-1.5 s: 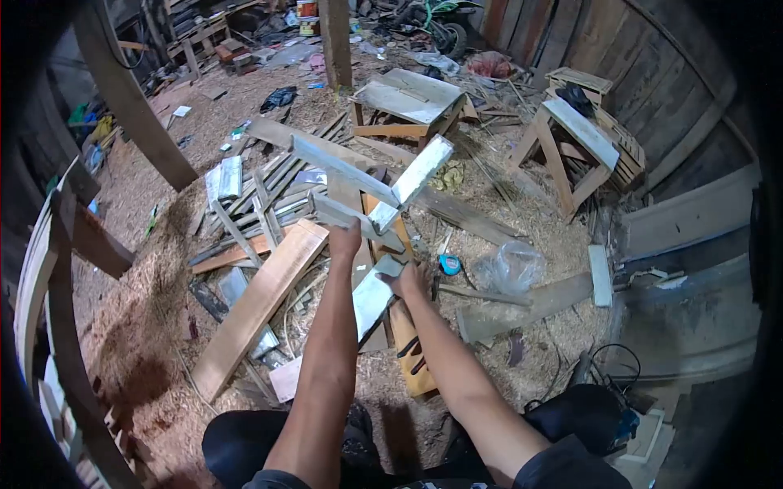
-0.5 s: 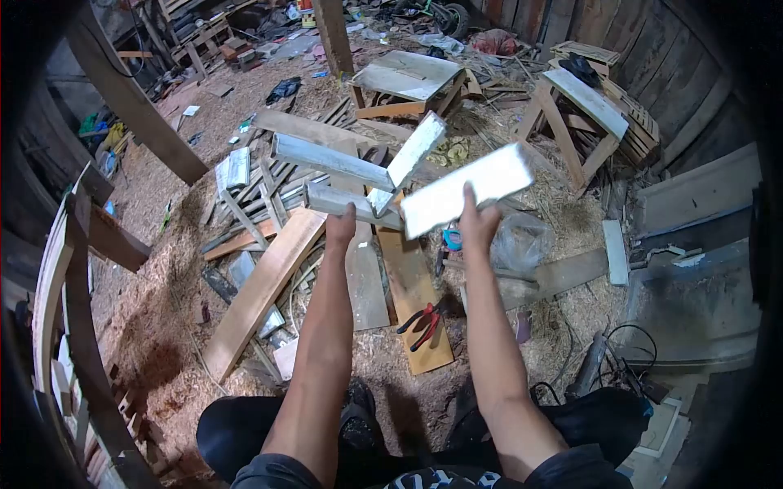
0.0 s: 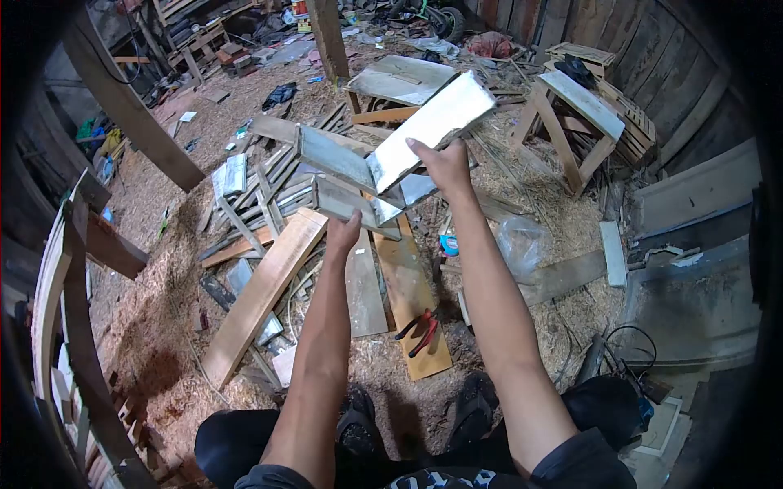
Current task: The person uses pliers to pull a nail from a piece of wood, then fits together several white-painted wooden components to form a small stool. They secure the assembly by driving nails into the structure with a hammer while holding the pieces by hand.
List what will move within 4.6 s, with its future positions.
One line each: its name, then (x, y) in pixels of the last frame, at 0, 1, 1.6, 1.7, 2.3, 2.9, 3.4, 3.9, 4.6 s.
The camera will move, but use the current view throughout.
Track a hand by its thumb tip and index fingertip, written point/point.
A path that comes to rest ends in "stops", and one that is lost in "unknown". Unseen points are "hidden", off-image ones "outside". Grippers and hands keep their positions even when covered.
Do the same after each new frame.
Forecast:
white-painted short plank: (431, 130) (435, 140) (449, 138) stops
right hand: (412, 141)/(418, 138) (419, 147)/(423, 142) (424, 152)/(432, 145) stops

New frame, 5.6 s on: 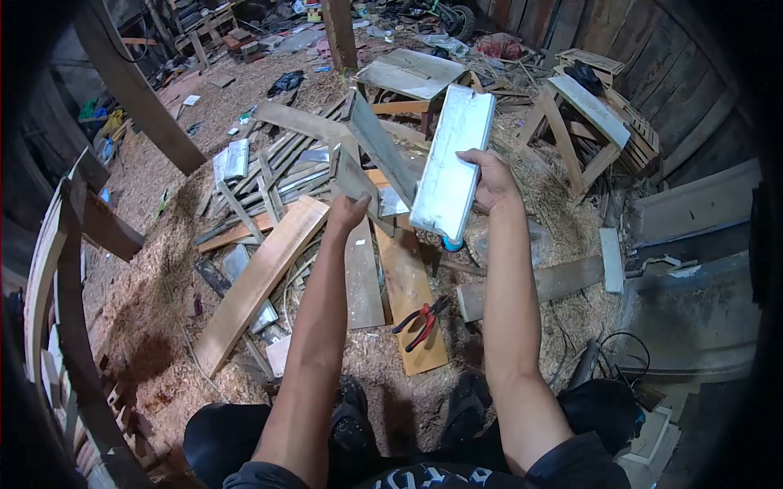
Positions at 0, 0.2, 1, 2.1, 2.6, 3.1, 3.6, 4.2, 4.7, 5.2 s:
white wooden stool frame of joined boards: (382, 159) (384, 163) (383, 161) (381, 158) (392, 158) (393, 158) (377, 161) (379, 160) (382, 164) (335, 163)
white-painted short plank: (453, 161) (467, 156) (463, 160) (474, 150) (488, 161) (489, 156) (475, 147) (473, 146) (471, 154) (379, 220)
left hand: (367, 193)/(364, 191) (368, 195)/(362, 191) (368, 195)/(361, 188) (370, 197)/(363, 191) (378, 194)/(370, 192) (378, 196)/(370, 191) (368, 198)/(361, 191) (369, 200)/(360, 192) (348, 188)/(340, 192) (292, 129)/(283, 131)
right hand: (464, 143)/(455, 143) (462, 117)/(469, 113) (445, 170)/(421, 136) (439, 163)/(414, 136) (453, 179)/(427, 147) (457, 179)/(426, 146) (439, 172)/(411, 145) (439, 171)/(412, 146) (433, 175)/(413, 147) (363, 198)/(367, 170)

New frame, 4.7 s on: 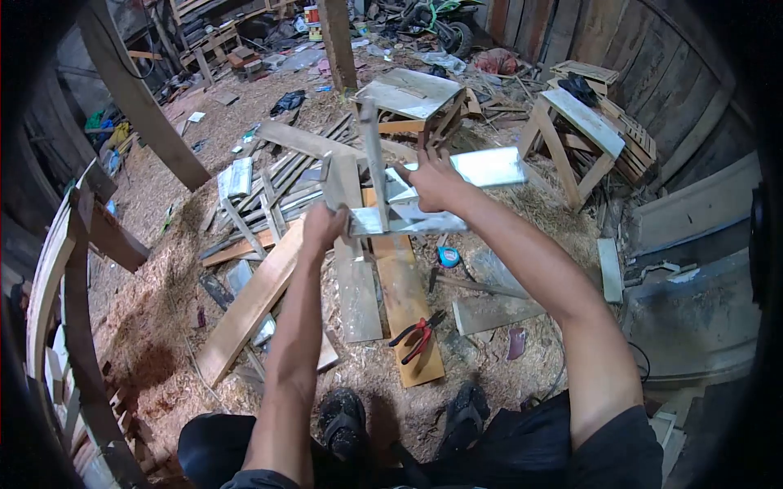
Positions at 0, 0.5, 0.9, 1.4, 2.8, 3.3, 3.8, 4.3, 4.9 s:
white wooden stool frame of joined boards: (378, 183) (331, 183) (342, 225) (374, 245) (387, 249) (357, 243) (356, 259) stops
white-painted short plank: (460, 171) (374, 237) (400, 297) (366, 311) stops
wooden-handled hammer: (475, 286) (475, 286) (475, 286) (475, 286) (423, 258) (402, 268) (407, 284) (395, 314) (395, 308)
left hand: (345, 207)/(338, 210) (291, 151)/(283, 152) (328, 193)/(326, 192) (386, 213)/(386, 209) (386, 239)/(381, 242) (376, 255)/(371, 256) (379, 285)/(379, 282) (377, 284)/(378, 282) (381, 278)/(378, 276)
right hand: (425, 193)/(406, 166) (359, 216)/(363, 189) (403, 255)/(404, 261) (396, 320)/(404, 318) (426, 268)/(428, 274) (400, 282)/(408, 277) (402, 303)/(410, 288) (395, 341)/(403, 323) (396, 324)/(399, 307)

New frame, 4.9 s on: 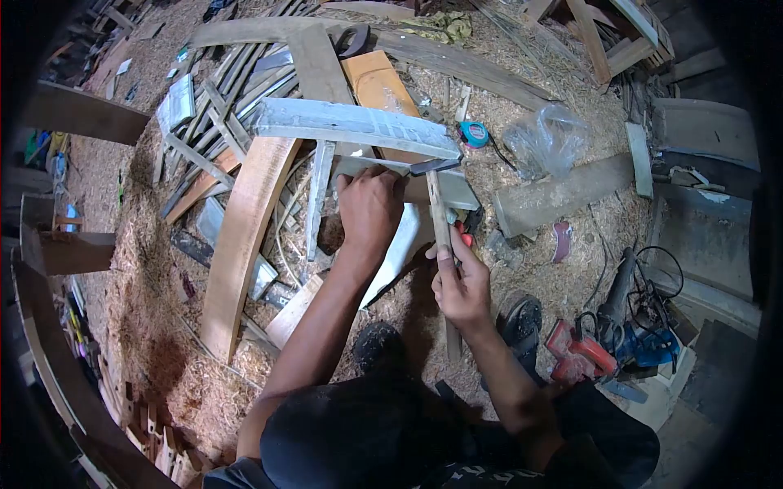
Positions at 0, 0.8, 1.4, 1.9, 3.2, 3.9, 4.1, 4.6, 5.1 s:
wooden-handled hammer: (442, 235) (454, 210) (456, 204) (450, 202) (452, 200) (450, 206) (454, 201) (451, 179) (443, 185)
left hand: (403, 182)/(397, 179) (399, 187)/(394, 182) (396, 190)/(391, 188) (396, 187)/(392, 184) (391, 182)/(383, 183) (391, 184)/(382, 180) (398, 189)/(380, 172) (390, 190)/(375, 163) (387, 197)/(377, 167)
right hand: (443, 253)/(440, 224) (462, 237)/(461, 202) (471, 238)/(459, 205) (467, 226)/(458, 191) (466, 229)/(464, 199) (469, 234)/(462, 201) (471, 227)/(466, 196) (466, 203)/(460, 172) (463, 215)/(453, 188)

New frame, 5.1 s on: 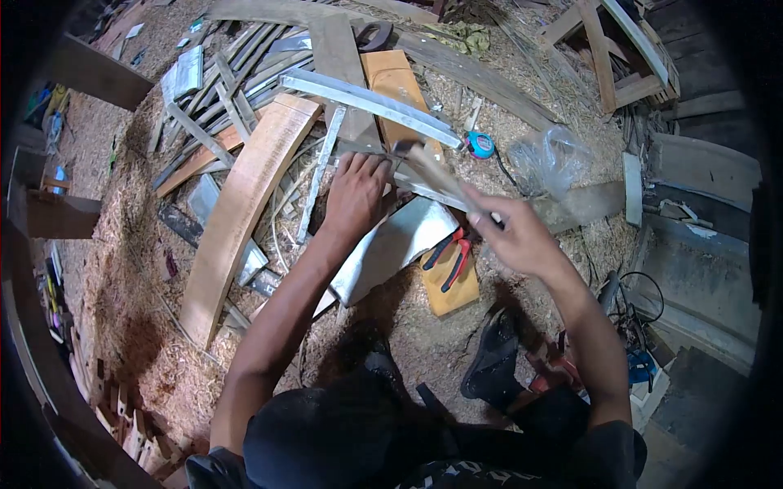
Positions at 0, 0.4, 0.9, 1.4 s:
wooden-handled hammer: (455, 189) (452, 192) (472, 182) (486, 172)
left hand: (394, 194)/(389, 163) (395, 191)/(389, 161) (385, 176)/(386, 146) (353, 161)/(342, 168)
right hand: (472, 221)/(464, 193) (471, 220)/(461, 193) (480, 201)/(475, 198) (497, 197)/(490, 192)

